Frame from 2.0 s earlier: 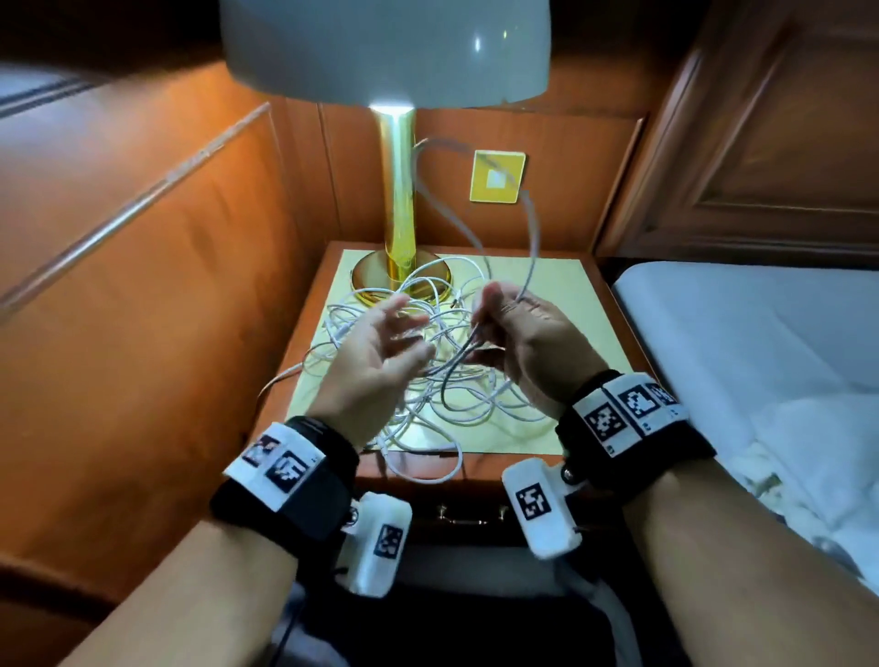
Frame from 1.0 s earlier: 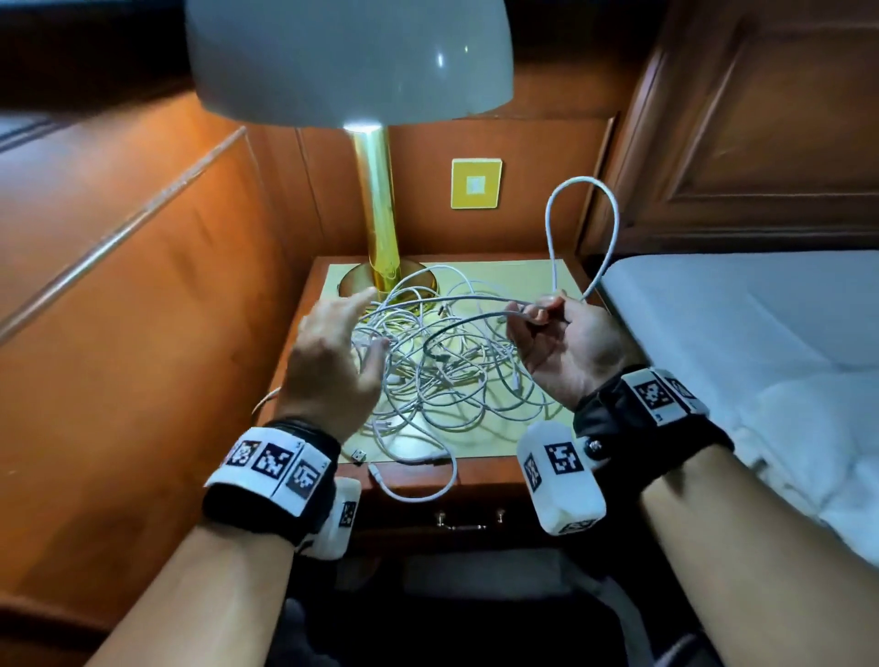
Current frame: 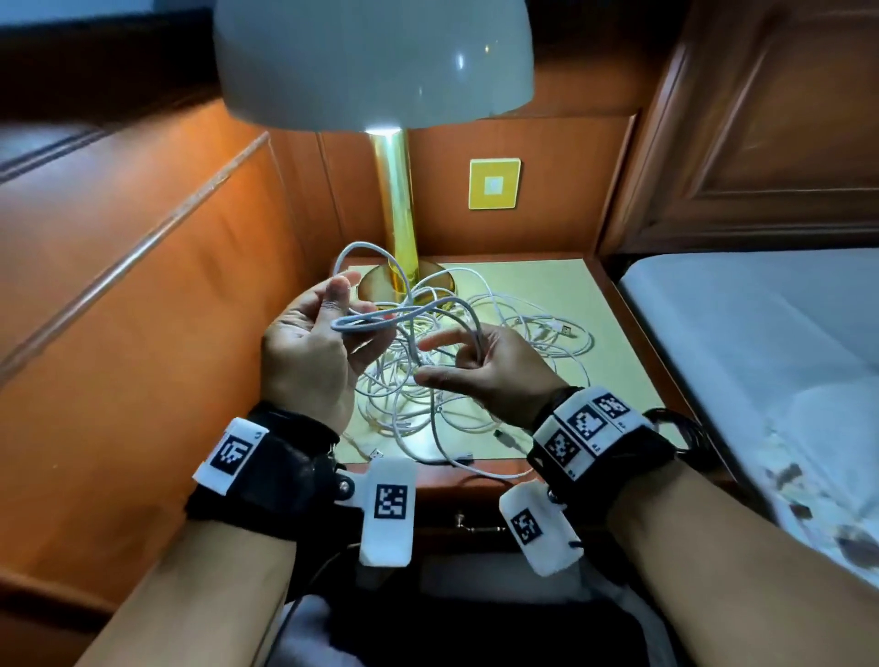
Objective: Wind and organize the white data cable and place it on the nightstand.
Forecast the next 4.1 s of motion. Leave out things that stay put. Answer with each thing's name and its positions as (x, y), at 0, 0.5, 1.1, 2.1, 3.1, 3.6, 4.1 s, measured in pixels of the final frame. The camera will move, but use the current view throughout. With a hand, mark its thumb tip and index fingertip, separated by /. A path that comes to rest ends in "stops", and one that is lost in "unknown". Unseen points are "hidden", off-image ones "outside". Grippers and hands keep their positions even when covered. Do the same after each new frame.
white data cable: (412, 314) (418, 300) (503, 275) (469, 302) (514, 284) (549, 300) (684, 552)
left hand: (339, 279)/(360, 275) (348, 257)/(377, 248) (453, 351)/(444, 333) (375, 299)/(369, 291) (396, 367)/(391, 342) (455, 358)/(448, 305) (582, 443)/(594, 434)
right hand: (416, 372)/(424, 350) (420, 330)/(422, 341) (492, 260)/(478, 269) (460, 315)/(459, 319) (483, 269)/(457, 262) (507, 293)/(475, 310) (625, 474)/(578, 562)

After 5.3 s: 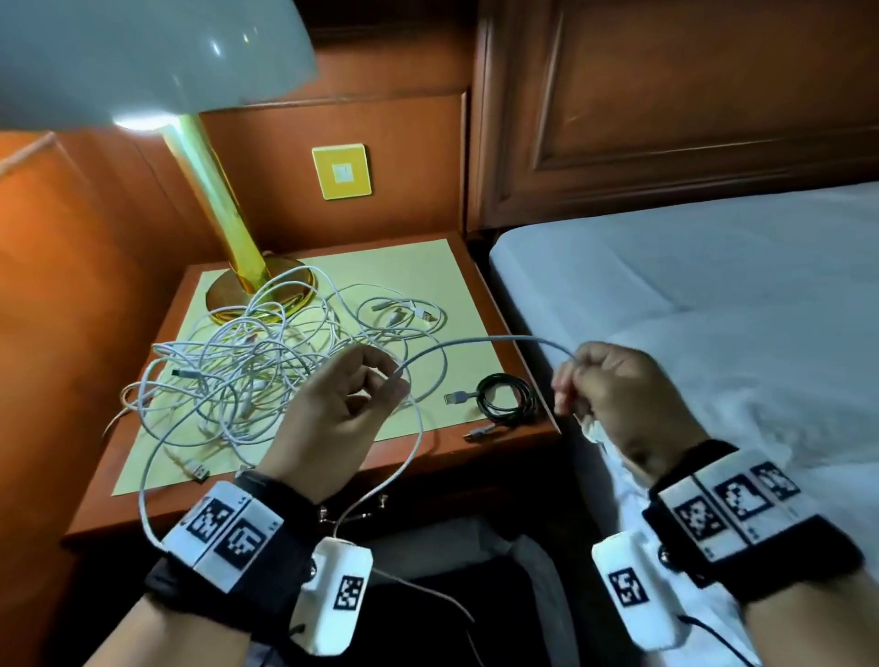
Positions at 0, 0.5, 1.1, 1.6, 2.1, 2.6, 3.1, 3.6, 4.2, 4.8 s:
white data cable: (488, 338) (511, 296) (463, 419) (449, 403) (442, 405) (454, 389) (466, 405) (499, 345) (456, 424) (505, 355)
left hand: (402, 382)/(395, 383) (365, 381)/(378, 379) (443, 411)/(448, 393) (423, 386)/(435, 401) (421, 379)/(441, 400) (415, 374)/(434, 373) (448, 386)/(454, 386) (375, 396)/(390, 390) (453, 436)/(426, 427) (382, 393)/(391, 374)
right hand: (573, 378)/(553, 389) (656, 334)/(648, 324) (485, 413)/(476, 450) (472, 426)/(446, 417) (469, 418)/(475, 424) (485, 397)/(469, 408) (493, 413)/(477, 426) (567, 327)/(558, 357) (464, 412)/(461, 444) (573, 317)/(565, 351)

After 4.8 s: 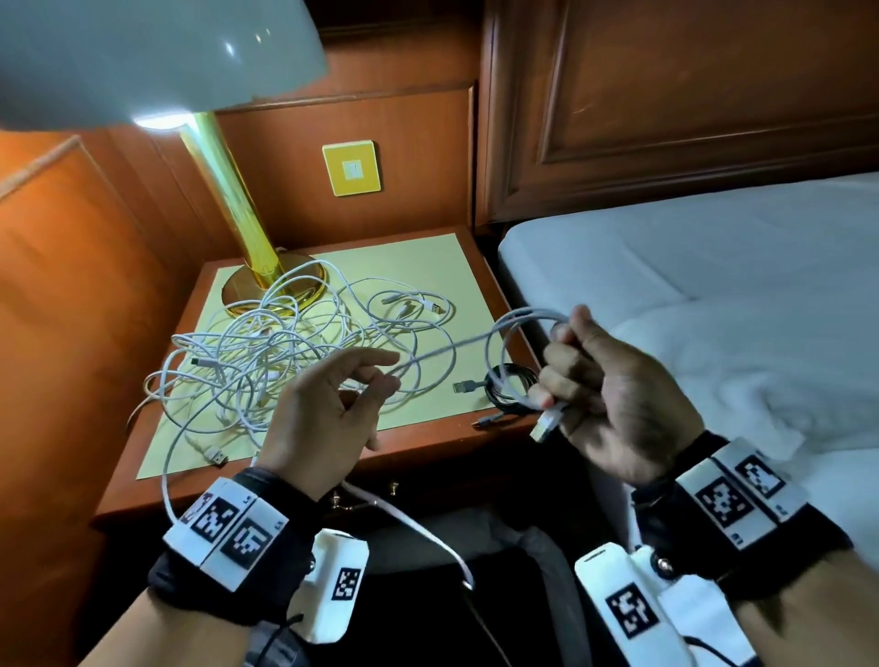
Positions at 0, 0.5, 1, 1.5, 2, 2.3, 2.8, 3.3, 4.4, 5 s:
white data cable: (511, 341) (498, 338) (507, 326) (494, 356) (480, 383) (505, 360) (447, 432) (457, 436) (514, 361) (457, 393)
left hand: (391, 379)/(400, 361) (436, 418)/(459, 403) (357, 364)/(377, 356) (447, 439)/(475, 430) (488, 474)/(485, 463) (440, 440)/(447, 446) (425, 412)/(422, 366) (431, 396)/(440, 385) (366, 376)/(381, 357) (417, 411)/(402, 403)
right hand: (578, 303)/(569, 336) (546, 314)/(526, 341) (532, 321)/(523, 356) (478, 369)/(480, 376) (499, 342)/(489, 365) (525, 327)/(512, 343) (456, 376)/(439, 411) (463, 380)/(454, 397) (575, 302)/(563, 344) (458, 382)/(458, 415)

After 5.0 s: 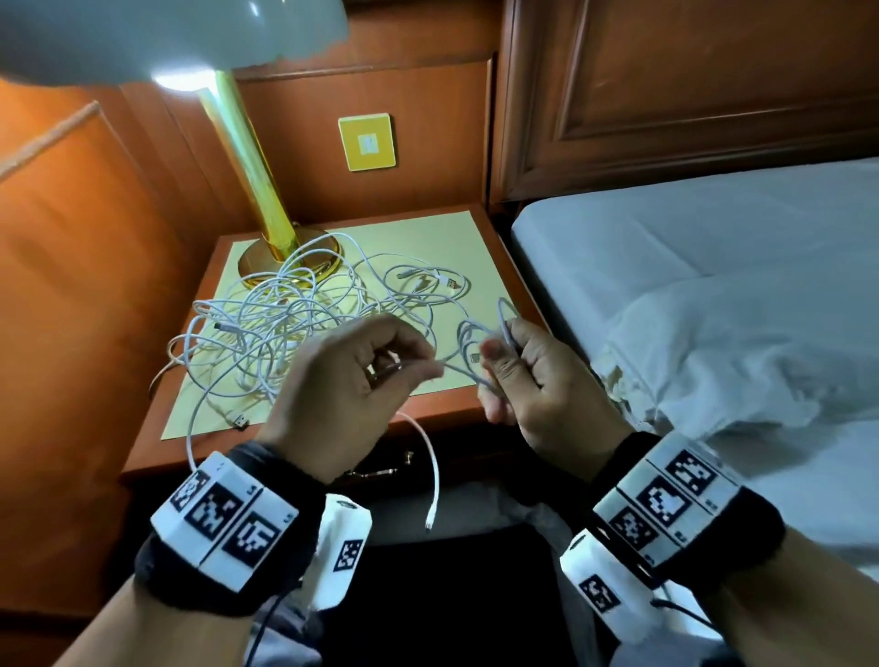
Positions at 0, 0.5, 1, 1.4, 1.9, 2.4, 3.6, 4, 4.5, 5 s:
white data cable: (483, 351) (473, 384) (476, 383) (530, 330) (520, 322) (476, 389) (470, 391) (470, 369) (474, 369) (475, 363)
left hand: (443, 368)/(429, 361) (469, 353)/(465, 330) (471, 344)/(457, 382) (401, 341)/(410, 333) (461, 397)/(482, 391) (435, 343)/(447, 332) (411, 330)/(410, 318) (425, 339)/(436, 342) (466, 386)/(461, 326) (474, 401)/(478, 311)
right hand: (485, 339)/(484, 372) (500, 316)/(519, 367) (505, 315)/(505, 349) (590, 266)/(584, 307) (507, 326)/(508, 346) (490, 332)/(498, 378) (510, 323)/(519, 366) (508, 320)/(511, 367) (496, 332)/(497, 370) (492, 341)/(491, 359)

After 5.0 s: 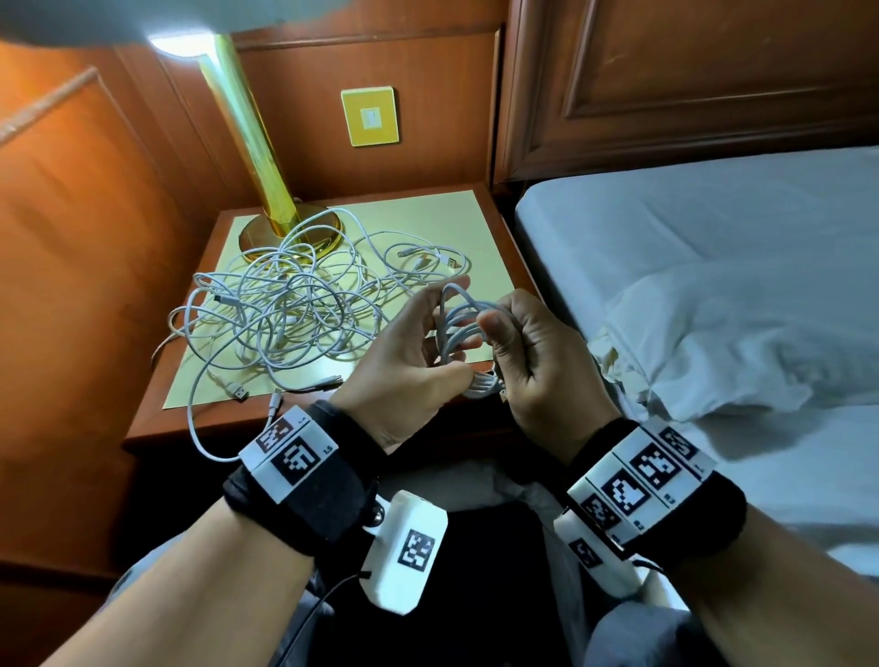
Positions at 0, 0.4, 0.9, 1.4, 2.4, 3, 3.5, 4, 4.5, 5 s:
white data cable: (470, 337) (485, 329) (499, 308) (488, 304) (447, 268) (472, 291) (477, 293) (464, 299) (454, 304) (440, 311)
left hand: (468, 374)/(475, 286) (455, 400)/(451, 291) (493, 362)/(468, 373) (486, 340)/(478, 327) (424, 297)/(430, 293) (452, 319)/(452, 314) (458, 317)/(450, 319) (442, 322)/(454, 319) (424, 294)/(445, 315) (412, 263)/(421, 323)
right hand: (487, 314)/(486, 333) (499, 302)/(501, 319) (551, 265)/(545, 310) (545, 273)/(515, 317) (481, 331)/(475, 329) (513, 329)/(487, 307) (481, 321)/(491, 308) (485, 327)/(508, 263) (455, 341)/(459, 329) (459, 342)/(473, 336)

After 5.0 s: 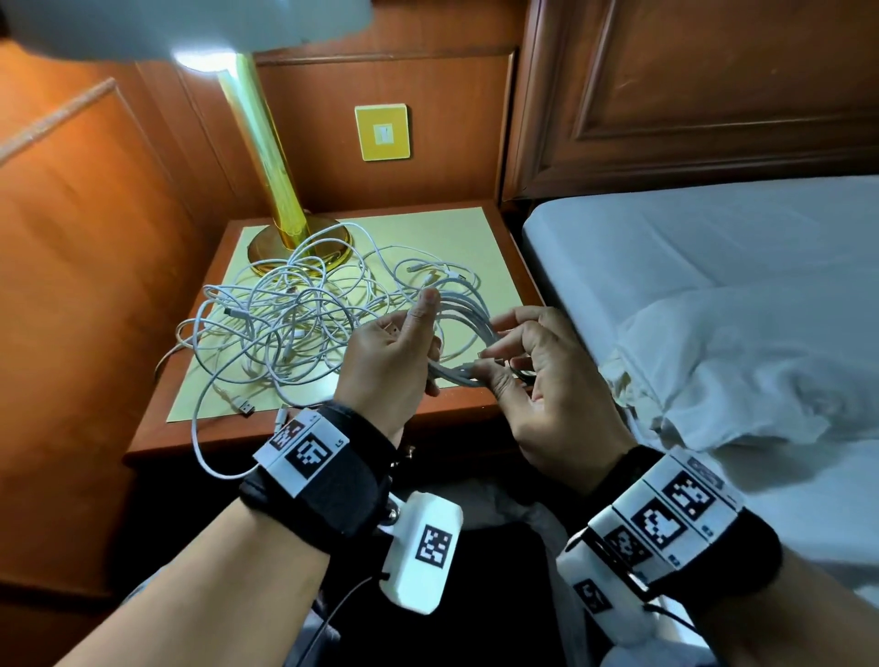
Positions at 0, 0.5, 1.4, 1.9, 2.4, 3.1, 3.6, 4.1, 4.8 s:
white data cable: (457, 334) (453, 304) (346, 292) (352, 309) (369, 309) (377, 315) (381, 323) (378, 338) (394, 316)
left hand: (431, 285)/(439, 346) (430, 269)/(429, 323) (251, 265)/(312, 272) (258, 277)/(315, 269) (356, 285)/(374, 292) (339, 253)/(366, 301) (334, 262)/(347, 306) (355, 283)/(355, 310) (348, 260)/(352, 311)
right hand: (476, 365)/(490, 360) (470, 328)/(477, 327) (381, 296)/(386, 298) (388, 308)/(391, 309) (400, 300)/(406, 302) (386, 310)/(408, 288) (386, 313)/(377, 264) (378, 318)/(382, 335) (396, 299)/(405, 315)

